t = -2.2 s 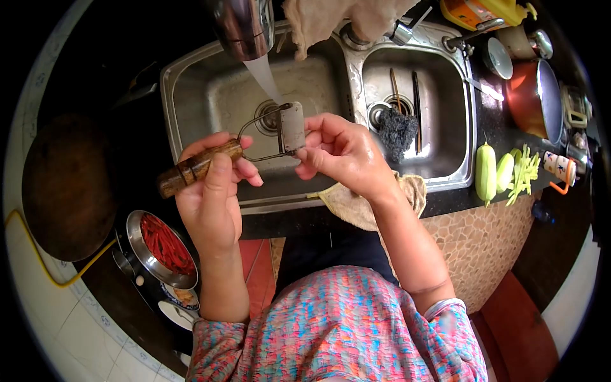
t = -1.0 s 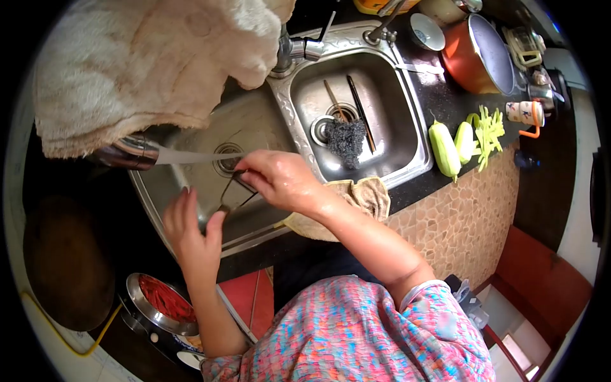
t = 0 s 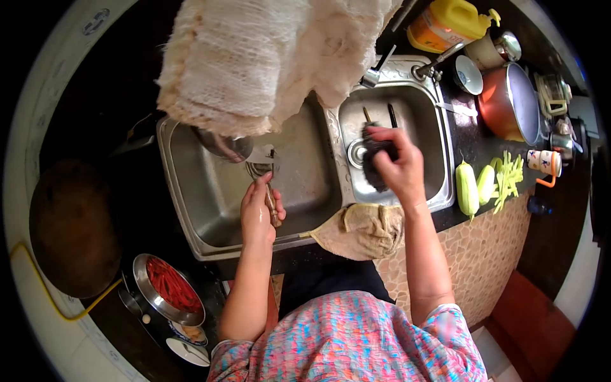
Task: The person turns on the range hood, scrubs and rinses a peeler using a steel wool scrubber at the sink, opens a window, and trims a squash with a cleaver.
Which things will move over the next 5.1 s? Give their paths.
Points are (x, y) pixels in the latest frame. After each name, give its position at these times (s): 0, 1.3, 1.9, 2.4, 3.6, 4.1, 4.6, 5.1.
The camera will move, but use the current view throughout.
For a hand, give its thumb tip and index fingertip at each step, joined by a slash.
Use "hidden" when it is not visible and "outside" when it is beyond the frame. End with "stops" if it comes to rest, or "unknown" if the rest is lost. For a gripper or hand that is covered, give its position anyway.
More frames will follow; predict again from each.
wooden-handled metal peeler: (265, 186) (328, 196) (336, 179) (335, 178) (335, 184) stops
steel wool scrubber: (379, 156) (367, 194) (364, 177) (350, 180) (343, 173) (349, 188) (340, 173) (346, 184)
left hand: (262, 178)/(272, 176) (334, 207)/(330, 201) (328, 189)/(324, 166) (328, 190)/(325, 168) (329, 195)/(327, 171) (330, 197)/(326, 172) stops
right hand: (381, 150)/(377, 135) (365, 199)/(366, 187) (359, 180)/(364, 169) (351, 186)/(354, 177) (346, 179)/(349, 174) (351, 191)/(355, 188) (343, 176)/(347, 172) (347, 185)/(353, 182)

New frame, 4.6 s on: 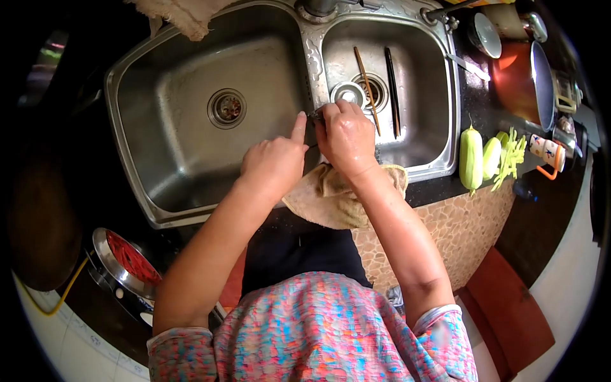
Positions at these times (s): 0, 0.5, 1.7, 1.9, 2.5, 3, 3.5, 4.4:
wooden-handled metal peeler: (310, 132) (313, 135) (312, 135) (311, 135) (291, 124) (328, 114) (347, 114) (358, 130)
steel wool scrubber: (320, 118) (327, 134) (330, 142) (323, 127) (376, 146) (374, 155) (406, 139) (415, 148)
left hand: (303, 150)/(298, 118) (306, 155)/(301, 123) (300, 151)/(299, 119) (300, 151)/(299, 119) (293, 134)/(296, 136) (321, 109)/(324, 106) (288, 137)/(267, 122) (318, 130)/(311, 132)
right hand: (324, 123)/(329, 118) (328, 135)/(336, 131) (330, 144)/(337, 138) (325, 133)/(331, 128) (371, 130)/(372, 109) (354, 161)/(368, 137) (388, 142)/(390, 127) (399, 143)/(399, 130)

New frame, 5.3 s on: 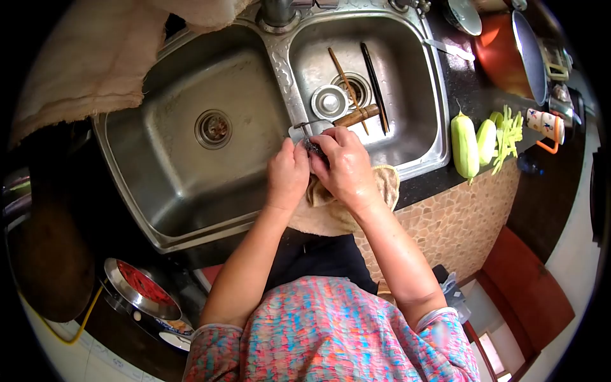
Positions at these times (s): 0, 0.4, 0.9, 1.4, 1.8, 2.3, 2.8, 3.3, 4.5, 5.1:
wooden-handled metal peeler: (334, 123) (352, 124) (360, 126) (366, 134) (368, 134) (308, 140) (309, 141) (309, 143) (334, 111) (256, 136)
steel wool scrubber: (318, 151) (314, 138) (312, 140) (317, 151) (323, 154) (337, 169) (323, 156) (331, 158) (347, 170) (337, 170)
right hand: (318, 152)/(321, 139) (314, 139)/(320, 135) (312, 137)/(317, 129) (315, 143)/(320, 139) (319, 148)/(321, 142) (321, 151)/(322, 145) (313, 143)/(316, 138) (318, 128)/(328, 126) (331, 149)/(329, 139) (319, 154)/(315, 140)

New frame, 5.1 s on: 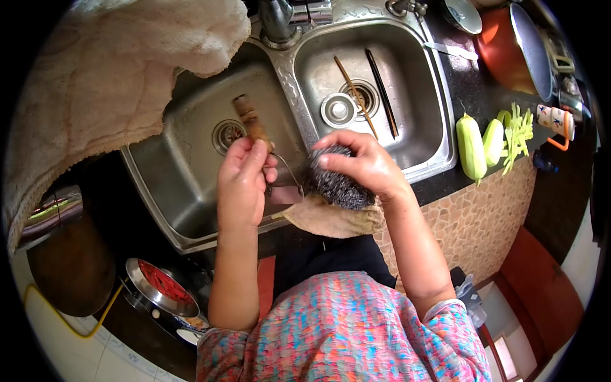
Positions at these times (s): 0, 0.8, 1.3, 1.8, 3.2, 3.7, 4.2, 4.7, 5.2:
wooden-handled metal peeler: (264, 148) (242, 156) (237, 183) (249, 196) (249, 176) (232, 178) (260, 164) (287, 210) (289, 206)
steel wool scrubber: (339, 178) (321, 170) (316, 182) (327, 183) (315, 197) (324, 180) (334, 173) (342, 163) (341, 154)
left hand: (263, 144)/(265, 139) (247, 152)/(234, 134) (240, 183)/(228, 154) (234, 204)/(230, 165) (238, 186)/(229, 154) (221, 194)/(206, 157) (232, 187)/(252, 163) (287, 220)/(298, 208) (280, 206)/(297, 205)
right hand: (321, 163)/(319, 150) (306, 162)/(306, 149) (310, 153)/(306, 147) (313, 187)/(311, 178) (302, 197)/(303, 184) (318, 170)/(325, 153) (330, 167)/(334, 161) (340, 154)/(350, 146) (345, 162)/(348, 145)

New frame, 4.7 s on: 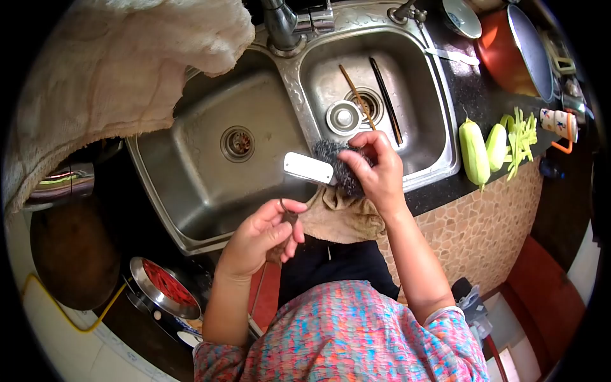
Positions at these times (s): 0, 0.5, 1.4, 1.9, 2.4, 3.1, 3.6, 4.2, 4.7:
wooden-handled metal peeler: (289, 210) (292, 206) (290, 182) (294, 177) (301, 168) (287, 156) (276, 148) (262, 152) (280, 163)
steel wool scrubber: (344, 166) (344, 158) (328, 157) (371, 138) (333, 162) (325, 150) (331, 165) (347, 152) (304, 157)
left hand: (289, 219)/(300, 209) (282, 205)/(299, 206) (294, 189)/(296, 191) (284, 178)/(299, 166) (311, 181)/(302, 155) (289, 180)/(286, 171) (277, 173)/(259, 150) (265, 178)/(252, 154) (285, 189)/(270, 162)
right hand: (342, 157)/(352, 149) (348, 166)/(351, 150) (317, 158)/(326, 137) (375, 128)/(378, 116) (320, 152)/(335, 143) (324, 137)/(332, 120) (337, 153)/(337, 144) (354, 136)/(351, 120) (326, 153)/(306, 134)

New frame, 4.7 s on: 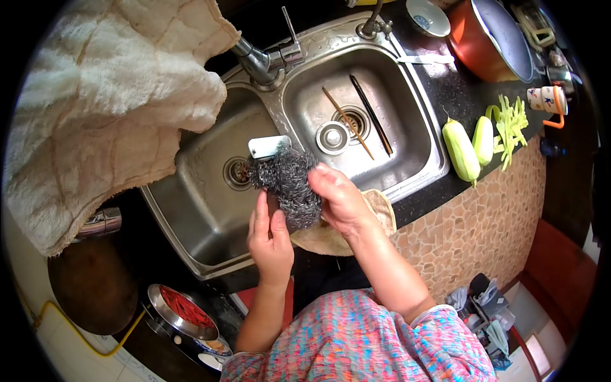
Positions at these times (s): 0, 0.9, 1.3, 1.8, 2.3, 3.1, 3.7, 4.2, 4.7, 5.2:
wooden-handled metal peeler: (271, 191) (269, 188) (271, 188) (273, 192) (277, 199) (282, 194) (270, 185) (287, 184) (269, 188) (260, 185)
steel wool scrubber: (289, 183) (286, 181) (286, 185) (283, 187) (291, 185) (299, 183) (282, 183) (295, 176) (278, 187) (324, 177)
left hand: (277, 213)/(262, 191) (278, 208)/(262, 188) (281, 209)/(262, 186) (280, 213)/(262, 190) (286, 223)/(269, 202) (281, 219)/(268, 196) (272, 206)/(263, 185) (299, 216)/(282, 192) (289, 216)/(268, 192) (263, 213)/(254, 189)
right hand: (306, 178)/(290, 163) (307, 161)/(296, 159) (293, 185)/(282, 160) (293, 185)/(290, 168) (302, 163)/(313, 167) (297, 162)/(309, 165) (285, 181)/(298, 183) (300, 158)/(307, 161) (282, 182)/(292, 180) (339, 157)/(343, 156)

